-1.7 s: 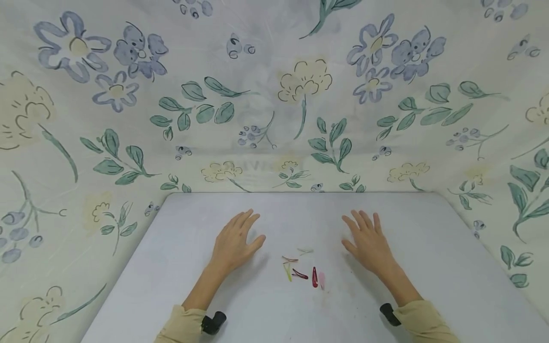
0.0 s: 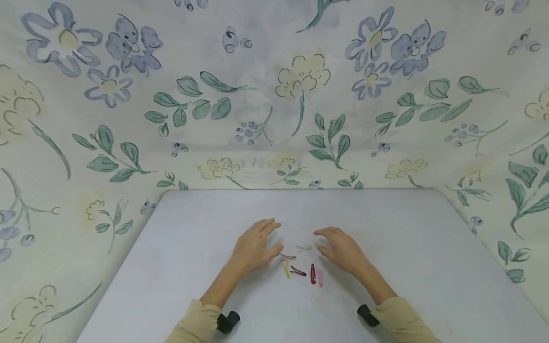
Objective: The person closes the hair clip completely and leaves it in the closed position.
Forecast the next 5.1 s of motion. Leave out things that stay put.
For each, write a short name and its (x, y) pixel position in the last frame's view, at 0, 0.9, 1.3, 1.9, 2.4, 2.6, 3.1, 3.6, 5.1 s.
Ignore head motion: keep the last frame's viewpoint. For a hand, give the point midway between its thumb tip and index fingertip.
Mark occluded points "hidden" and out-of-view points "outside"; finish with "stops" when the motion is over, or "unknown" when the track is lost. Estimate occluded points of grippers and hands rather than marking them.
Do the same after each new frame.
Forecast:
white snap hair clip: (304, 248) (304, 248) (304, 248) (304, 249) (304, 251) (303, 250) (302, 248) (299, 237) (292, 223)
left hand: (267, 234) (283, 246) (286, 245) (286, 248) (285, 251) (286, 250) (284, 247) (281, 236) (274, 222)
right hand: (302, 240) (295, 247) (294, 247) (294, 250) (294, 251) (293, 250) (293, 247) (290, 238) (283, 223)

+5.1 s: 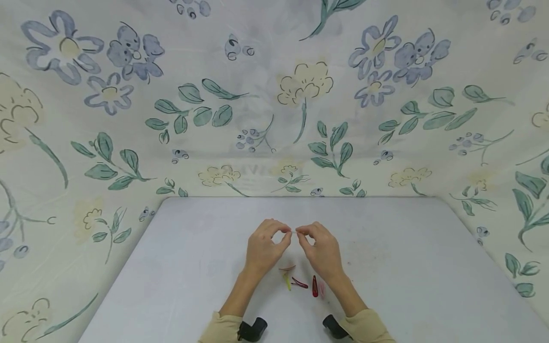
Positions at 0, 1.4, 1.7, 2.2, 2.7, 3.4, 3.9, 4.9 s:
white snap hair clip: (293, 232) (294, 234) (294, 234) (291, 234) (291, 230) (290, 216) (287, 224) (285, 231)
left hand: (275, 230) (277, 235) (276, 235) (274, 233) (272, 230) (272, 216) (270, 222) (268, 232)
right hand: (285, 232) (284, 234) (283, 234) (280, 233) (281, 228) (279, 216) (277, 222) (275, 231)

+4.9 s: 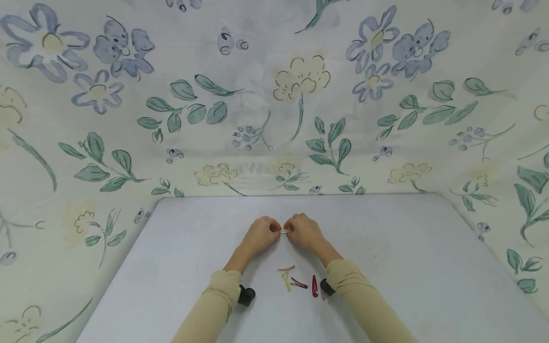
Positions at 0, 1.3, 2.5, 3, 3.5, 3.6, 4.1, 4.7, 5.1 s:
left hand: (266, 231) (265, 231) (277, 243) (287, 256) (295, 263) (296, 264) (305, 274) (307, 280) (306, 279)
right hand: (273, 230) (278, 230) (295, 247) (306, 263) (313, 280) (313, 283) (316, 291) (310, 292) (315, 289)

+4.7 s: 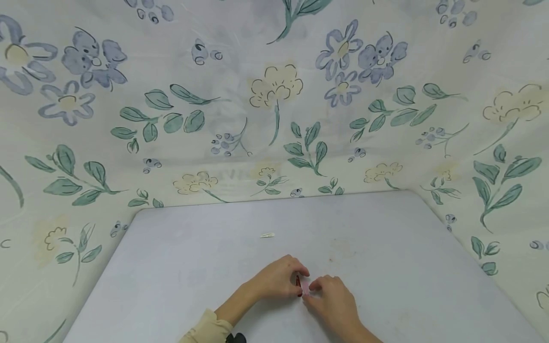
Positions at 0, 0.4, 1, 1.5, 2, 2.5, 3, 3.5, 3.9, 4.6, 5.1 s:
pink snap hair clip: (305, 287) (307, 284) (309, 277) (303, 271) (296, 266) (289, 262) (282, 252) (275, 244) stops
left hand: (290, 280) (289, 281) (289, 277) (283, 269) (278, 266) (271, 259) (265, 251) (258, 243) (258, 243) (261, 247) (261, 246)
right hand: (293, 292) (298, 289) (300, 276) (294, 269) (286, 267) (278, 263) (272, 253) (265, 244) (266, 244) stops

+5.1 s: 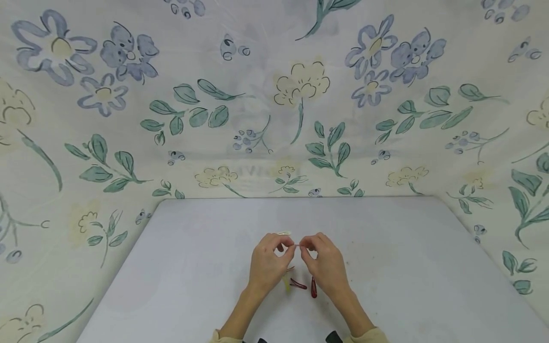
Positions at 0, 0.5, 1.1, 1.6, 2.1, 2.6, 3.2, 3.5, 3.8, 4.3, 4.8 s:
pink snap hair clip: (297, 245) (298, 245) (297, 245) (298, 245) (298, 249) (297, 246) (303, 236) (307, 217) (308, 215) (307, 219) (306, 228)
left hand: (279, 245) (280, 245) (280, 247) (282, 246) (283, 248) (283, 247) (287, 235) (291, 216) (292, 214) (290, 219) (290, 226)
right hand: (288, 246) (288, 245) (288, 246) (288, 245) (288, 249) (286, 247) (292, 235) (297, 217) (297, 215) (297, 220) (298, 227)

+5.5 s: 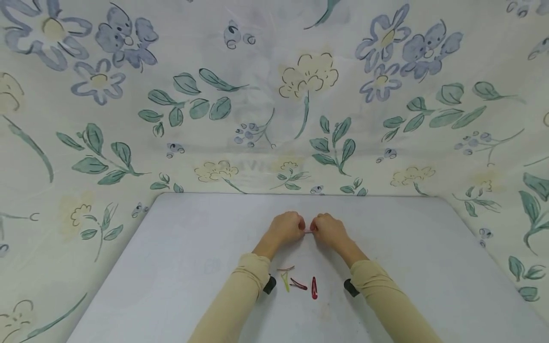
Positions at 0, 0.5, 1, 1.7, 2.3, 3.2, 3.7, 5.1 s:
left hand: (289, 229) (289, 229) (289, 229) (291, 229) (292, 235) (276, 247) (267, 261) (270, 272)
right hand: (300, 230) (300, 230) (300, 231) (305, 230) (309, 233) (293, 242) (281, 255) (279, 266)

